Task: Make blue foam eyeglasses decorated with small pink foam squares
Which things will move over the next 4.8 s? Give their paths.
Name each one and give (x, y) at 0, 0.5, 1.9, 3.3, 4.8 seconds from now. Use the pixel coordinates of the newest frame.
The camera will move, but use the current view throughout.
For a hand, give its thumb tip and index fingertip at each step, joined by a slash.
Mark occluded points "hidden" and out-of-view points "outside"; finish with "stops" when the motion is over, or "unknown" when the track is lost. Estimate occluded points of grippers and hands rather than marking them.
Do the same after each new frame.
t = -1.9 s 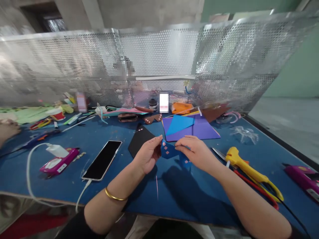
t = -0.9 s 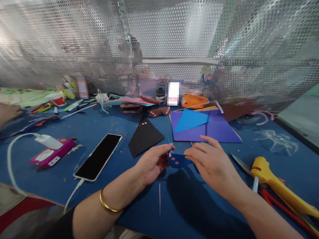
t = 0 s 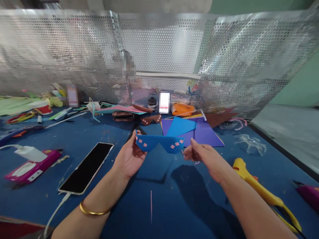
blue foam eyeglasses with pink squares: (160, 142) (169, 148) (173, 152) (171, 162) (171, 153)
left hand: (137, 133)/(139, 132) (147, 138)/(148, 139) (154, 143)/(155, 138) (149, 157)/(155, 154) (149, 150)/(157, 144)
right hand: (188, 138)/(187, 151) (190, 139)/(190, 145) (189, 141)/(184, 147) (196, 153)/(188, 150) (190, 154)/(189, 155)

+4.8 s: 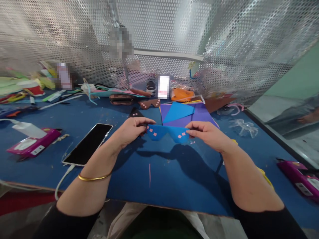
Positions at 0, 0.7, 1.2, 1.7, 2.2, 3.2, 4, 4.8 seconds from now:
blue foam eyeglasses with pink squares: (168, 132) (167, 133) (170, 129) (158, 104) (156, 103) (153, 102) hidden (151, 99)
left hand: (147, 129)/(155, 124) (153, 128)/(154, 127) (154, 127)/(155, 129) (149, 104)/(147, 101) unknown
right hand: (186, 132)/(185, 134) (184, 132)/(183, 134) (185, 126)/(183, 123) (181, 127)/(182, 121) (175, 138)/(176, 134) (175, 142)/(175, 139) stops

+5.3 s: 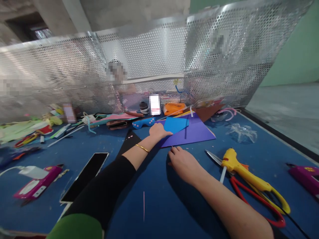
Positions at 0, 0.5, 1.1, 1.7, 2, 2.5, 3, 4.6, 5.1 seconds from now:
blue foam sheet: (174, 125) (174, 125) (177, 124) (180, 124) (162, 128) (128, 143) (157, 157) (157, 158) (168, 151)
black foam sheet: (129, 143) (129, 143) (129, 143) (129, 143) (129, 143) (129, 143) (129, 153) hidden (127, 149)
right hand: (170, 163)/(170, 157) (169, 165)/(170, 157) (169, 164)/(170, 157) (169, 164)/(169, 157) (169, 165)/(169, 158) (167, 163)/(168, 157) (169, 147)/(171, 146) (170, 148)/(172, 147) (184, 139)/(183, 139)

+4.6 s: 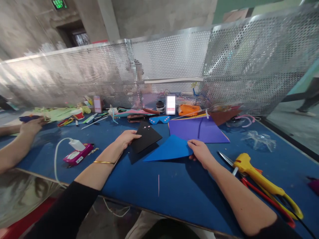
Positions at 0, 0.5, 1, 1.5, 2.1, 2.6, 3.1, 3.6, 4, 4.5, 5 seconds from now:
blue foam sheet: (171, 149) (182, 144) (184, 154) (183, 146) (180, 146) (184, 137) (192, 136) (178, 129) (133, 92) (171, 146) (171, 146)
yellow hot glue gun: (252, 171) (252, 171) (252, 171) (252, 171) (252, 171) (252, 171) (252, 171) (252, 171) (252, 171) (250, 167) (269, 163)
right hand: (183, 143)/(185, 143) (198, 135)/(197, 136) (202, 138)/(199, 138) (203, 137)/(198, 137) (193, 141)/(192, 136) (202, 135)/(204, 135) (208, 137)/(209, 134) (202, 143)/(197, 144) (221, 178)/(218, 171) (260, 177)/(258, 171) (281, 172)/(281, 170)

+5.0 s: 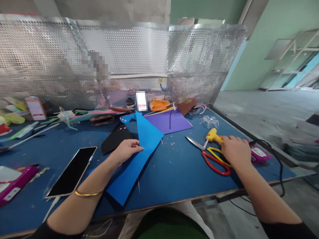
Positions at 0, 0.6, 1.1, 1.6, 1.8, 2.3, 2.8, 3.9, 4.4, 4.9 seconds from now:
blue foam sheet: (146, 143) (145, 141) (144, 140) (146, 141) (146, 141) (146, 141) hidden (143, 148) (133, 142) (135, 141)
yellow hot glue gun: (216, 137) (217, 138) (216, 138) (218, 119) (214, 119) stops
scissors with red and yellow handles: (204, 149) (204, 149) (204, 149) (204, 149) (204, 149) (201, 148) (198, 133) (162, 129) (165, 130) (168, 131)
right hand: (222, 142)/(222, 140) (221, 161)/(211, 148) (218, 144)/(221, 139) (217, 125)/(221, 122) (213, 123)/(218, 119) (217, 160)/(206, 147) (196, 146)/(196, 138) (157, 142)/(160, 135) (171, 148)/(169, 138) (171, 151)/(166, 141)

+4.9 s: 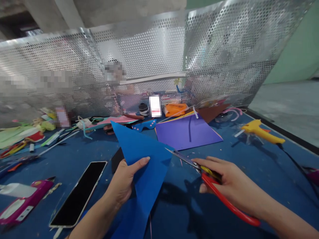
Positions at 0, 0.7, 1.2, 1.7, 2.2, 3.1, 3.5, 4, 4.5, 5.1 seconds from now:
blue foam sheet: (148, 163) (149, 165) (148, 165) (148, 165) (148, 166) (148, 165) (148, 166) (147, 165) (150, 169) (151, 171)
scissors with red and yellow handles: (200, 169) (200, 172) (199, 173) (199, 173) (200, 175) (201, 176) (201, 176) (201, 177) stops
left hand: (151, 157)/(148, 154) (152, 159)/(149, 154) (152, 159)/(149, 154) (152, 159)/(149, 153) (152, 159)/(149, 153) (152, 159)/(148, 154) (152, 160)/(150, 156) (153, 161)/(149, 156) (156, 163)/(151, 156) (156, 164)/(152, 157)
right hand: (198, 184)/(189, 166) (195, 188)/(195, 182) (195, 190)/(193, 180) (196, 190)/(197, 184) (196, 190)/(198, 185) (197, 196)/(196, 182) (198, 195)/(194, 182) (198, 199)/(193, 180) (194, 193)/(192, 180) (194, 194)/(193, 186)

